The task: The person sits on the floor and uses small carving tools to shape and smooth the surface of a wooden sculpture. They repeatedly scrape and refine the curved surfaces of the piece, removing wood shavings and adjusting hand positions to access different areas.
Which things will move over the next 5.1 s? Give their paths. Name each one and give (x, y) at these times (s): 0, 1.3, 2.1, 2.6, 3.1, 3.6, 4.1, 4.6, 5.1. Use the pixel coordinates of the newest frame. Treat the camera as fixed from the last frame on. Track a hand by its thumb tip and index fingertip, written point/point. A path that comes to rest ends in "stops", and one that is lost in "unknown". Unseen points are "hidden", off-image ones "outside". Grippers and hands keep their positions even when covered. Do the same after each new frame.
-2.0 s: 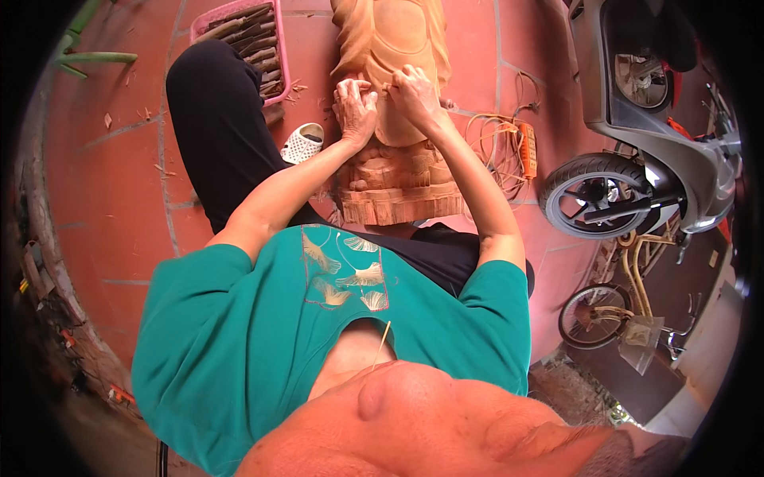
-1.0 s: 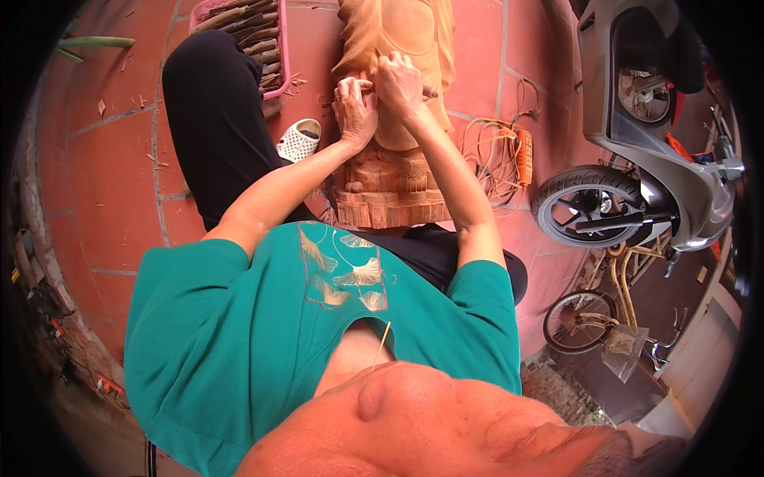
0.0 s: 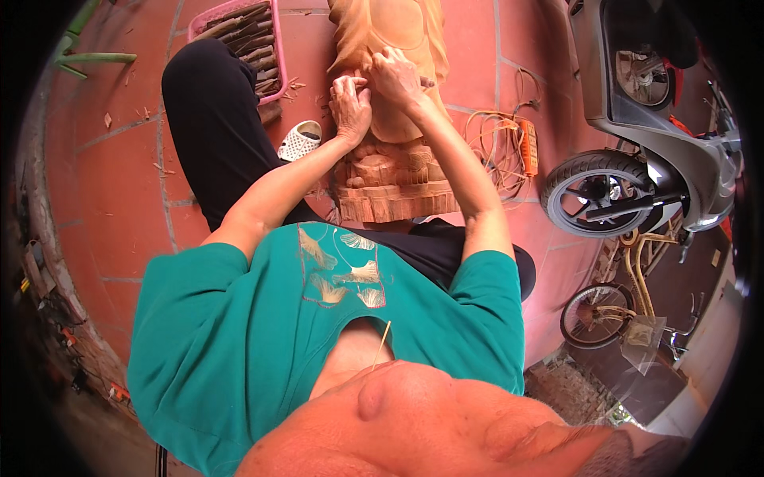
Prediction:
small carving chisel with wooden handle: (398, 80) (429, 91) (431, 87) (433, 92) (422, 84) (434, 91) (406, 79) (425, 89) (406, 85)
right hand: (370, 65)/(377, 65) (405, 84)/(411, 84) (405, 82)/(412, 81) (410, 87)/(419, 85) (396, 77)/(402, 75) (412, 85)/(417, 83) (379, 66)/(384, 63) (402, 82)/(405, 81) (381, 73)/(386, 71)

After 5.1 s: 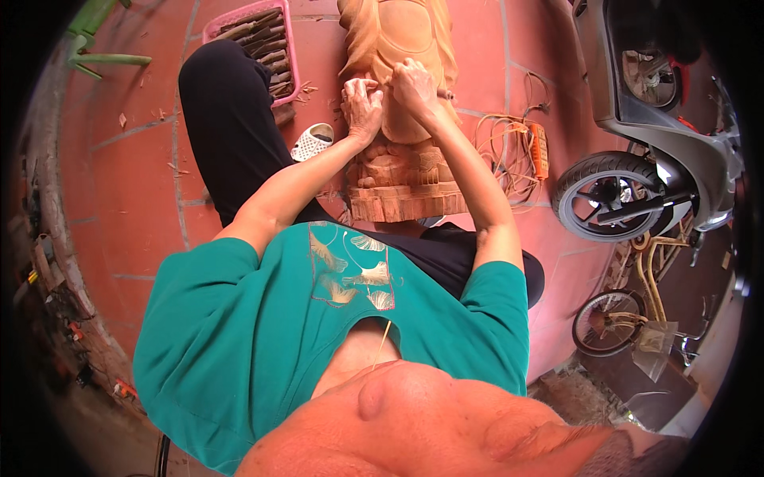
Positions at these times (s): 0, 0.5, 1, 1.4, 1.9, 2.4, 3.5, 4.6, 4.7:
small carving chisel with wooden handle: (417, 88) (400, 77) (410, 87) (412, 88) (410, 84) (415, 89) (422, 85) (363, 48) (367, 56)
left hand: (380, 92)/(373, 84) (379, 94)/(373, 84) (381, 95)/(374, 87) (378, 95)/(373, 86) (379, 95)/(374, 86) (377, 96)/(372, 87) (360, 72)/(359, 69) (382, 57)/(381, 51) (389, 64)/(387, 58)
right hand: (393, 77)/(398, 74) (374, 58)/(381, 57) (384, 72)/(391, 69) (385, 79)/(392, 76) (381, 76)/(387, 70) (389, 79)/(393, 75) (394, 79)/(399, 79) (459, 106)/(462, 103) (453, 103)/(455, 101)

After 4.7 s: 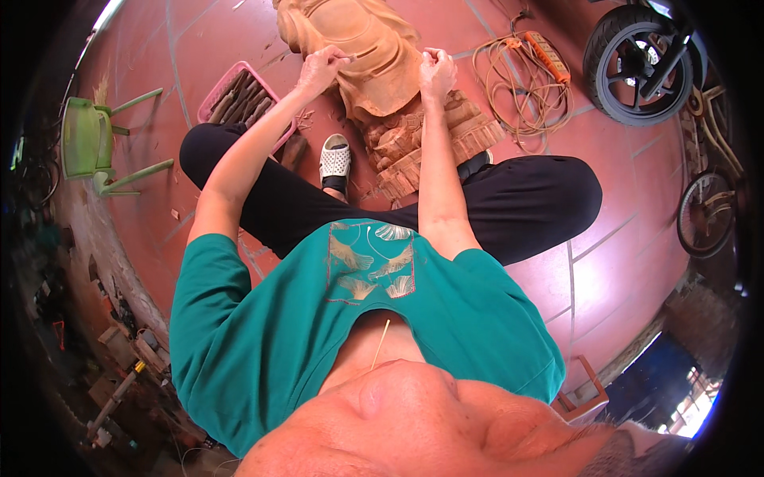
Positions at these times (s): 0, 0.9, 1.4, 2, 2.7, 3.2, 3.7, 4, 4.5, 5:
small carving chisel with wooden handle: (326, 63) (327, 73) (350, 58) (339, 68) (344, 68) (311, 82) (319, 81) (341, 67) (309, 78) (329, 75)
left hand: (347, 58)/(343, 55) (353, 72)/(354, 70) (372, 60)/(376, 55) (360, 69)/(366, 63) (369, 64)/(372, 59) (339, 74)/(339, 73) (342, 79)/(344, 74) (365, 61)/(369, 57) (328, 73)/(329, 72) (354, 66)/(351, 62)

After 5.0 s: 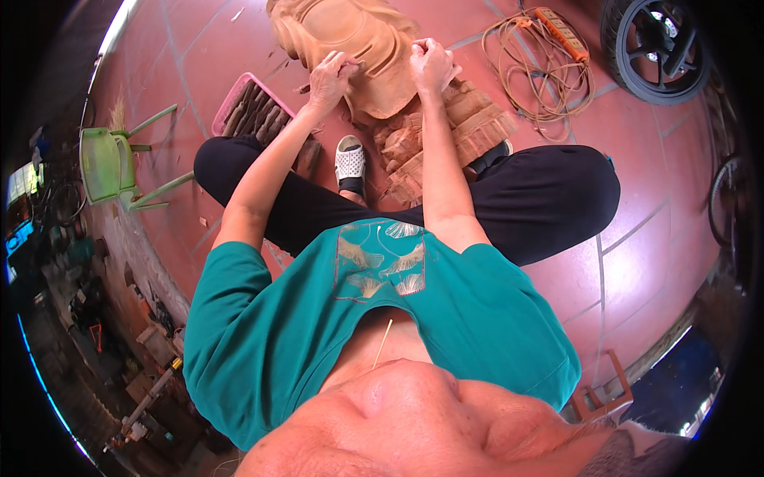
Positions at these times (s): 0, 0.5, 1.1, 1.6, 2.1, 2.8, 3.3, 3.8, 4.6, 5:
small carving chisel with wooden handle: (331, 79) (342, 73) (344, 70) (346, 69) (343, 75) (336, 88) (344, 84) (349, 80) (342, 70) (344, 71)
left hand: (354, 66)/(351, 62) (365, 56)/(362, 54) (369, 51)/(366, 50) (372, 51)/(369, 50) (370, 56)/(365, 56) (356, 69)/(352, 68) (363, 65)/(360, 64) (367, 60)/(363, 59) (363, 54)/(359, 51) (371, 60)/(367, 58)

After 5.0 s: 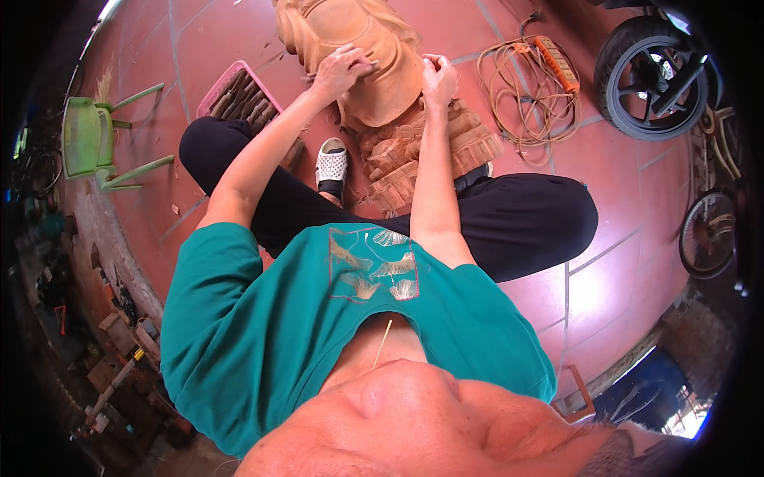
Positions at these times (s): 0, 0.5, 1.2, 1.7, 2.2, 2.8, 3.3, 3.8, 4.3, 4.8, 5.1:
small carving chisel with wooden handle: (340, 72) (302, 84) (328, 77) (345, 60) (298, 83) (311, 79) (340, 71) (347, 63) (313, 73) (315, 76) (299, 73)
left hand: (370, 65)/(365, 62) (331, 77)/(327, 73) (352, 72)/(350, 69) (370, 57)/(369, 52) (323, 80)/(321, 78) (336, 78)/(337, 75) (370, 67)/(372, 65) (371, 61)/(373, 58) (339, 69)/(340, 67) (338, 77)/(339, 72) (326, 70)/(328, 66)

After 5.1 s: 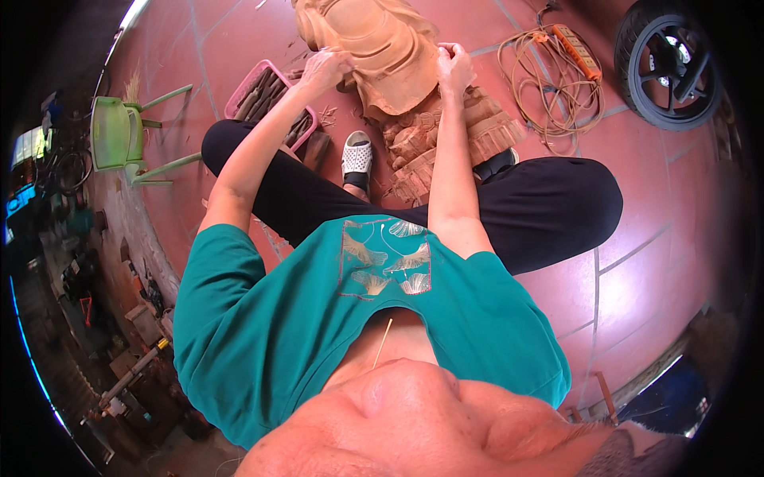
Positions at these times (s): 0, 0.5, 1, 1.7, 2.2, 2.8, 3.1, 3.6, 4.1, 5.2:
small carving chisel with wooden handle: (321, 72) (321, 82) (325, 78) (332, 82) (337, 83) (342, 95) (346, 99) (343, 97) (339, 91) (342, 86)

